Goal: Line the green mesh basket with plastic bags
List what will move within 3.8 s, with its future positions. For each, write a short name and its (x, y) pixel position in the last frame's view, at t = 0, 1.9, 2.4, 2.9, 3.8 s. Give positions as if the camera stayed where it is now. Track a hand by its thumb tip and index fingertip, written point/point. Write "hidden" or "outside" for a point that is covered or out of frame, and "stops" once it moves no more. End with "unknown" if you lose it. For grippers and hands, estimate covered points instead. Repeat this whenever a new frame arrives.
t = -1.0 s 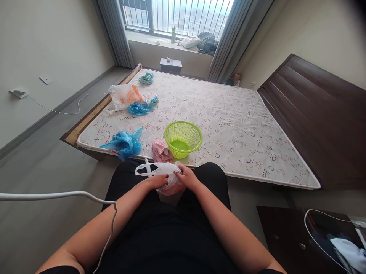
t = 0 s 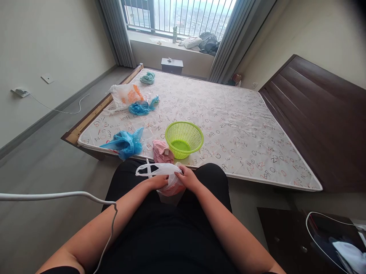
right hand: (175, 173)/(178, 174) (175, 173)/(176, 175) (174, 173)/(175, 174) (176, 170)/(177, 172) (187, 165)/(189, 166)

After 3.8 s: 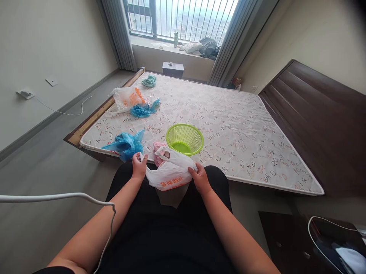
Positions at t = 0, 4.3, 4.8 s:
white plastic bag with orange print: (170, 171) (144, 136) (140, 147)
left hand: (147, 155)/(141, 152) (160, 142)/(157, 136) (134, 146)/(127, 144)
right hand: (188, 167)/(190, 168) (180, 186)/(175, 187) (178, 182)/(175, 184)

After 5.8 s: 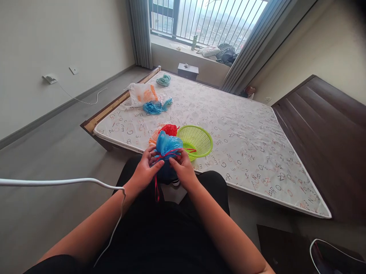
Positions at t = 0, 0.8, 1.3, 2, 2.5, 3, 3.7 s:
blue bag with red drawstring: (168, 151) (178, 173) (171, 176) (171, 176) (175, 170) (175, 173) (159, 190)
left hand: (161, 159)/(157, 148) (161, 155)/(161, 157) (167, 160)/(165, 151) (174, 167)/(171, 157) (155, 154)/(153, 147) (162, 153)/(164, 156) (160, 173)/(170, 175)
right hand: (170, 158)/(172, 151) (225, 160)/(219, 149) (176, 173)/(177, 167) (180, 168)/(182, 160) (207, 159)/(212, 152) (206, 159)/(210, 155) (165, 184)/(166, 164)

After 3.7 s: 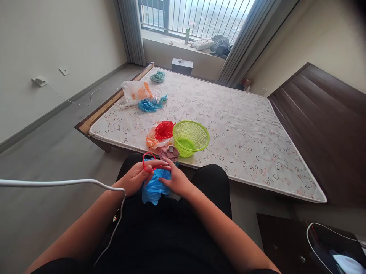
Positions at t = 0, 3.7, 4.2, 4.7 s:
blue bag with red drawstring: (156, 186) hidden hidden (136, 134)
right hand: (162, 179)/(163, 160) (203, 174)/(201, 171) (198, 181)/(195, 180) (195, 180)/(192, 181)

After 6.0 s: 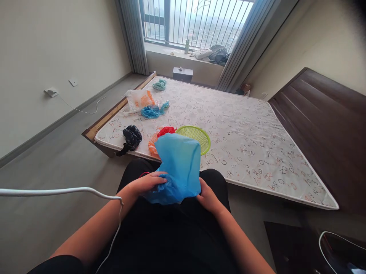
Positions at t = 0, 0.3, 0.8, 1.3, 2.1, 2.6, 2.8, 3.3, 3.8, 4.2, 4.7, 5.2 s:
blue bag with red drawstring: (176, 169) (172, 173) (172, 161) (180, 163) (179, 184) (182, 182) (184, 186) (181, 177) (177, 183) (173, 181) (173, 175) (182, 185)
left hand: (169, 180)/(170, 180) (153, 158)/(157, 162) (159, 160)/(170, 159) (174, 180)/(174, 172) (163, 169)/(162, 170) (153, 160)/(150, 165) (162, 164)/(165, 167) (178, 185)/(173, 178) (171, 186)/(173, 175) (141, 167)/(147, 159) (173, 184)/(178, 179) (168, 178)/(177, 171)
right hand: (192, 190)/(189, 179) (188, 185)/(189, 190) (166, 184)/(168, 173) (182, 170)/(181, 166) (196, 167)/(193, 164) (212, 171)/(209, 163) (201, 179)/(200, 171) (172, 190)/(176, 179) (192, 175)/(193, 173) (215, 165)/(216, 164) (184, 175)/(178, 165) (183, 180)/(180, 162)

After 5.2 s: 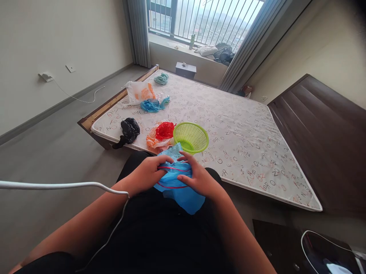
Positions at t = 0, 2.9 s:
blue bag with red drawstring: (178, 179) (188, 143)
left hand: (165, 171)/(174, 165) (171, 136)/(170, 133)
right hand: (179, 174)/(177, 156) (212, 143)/(213, 140)

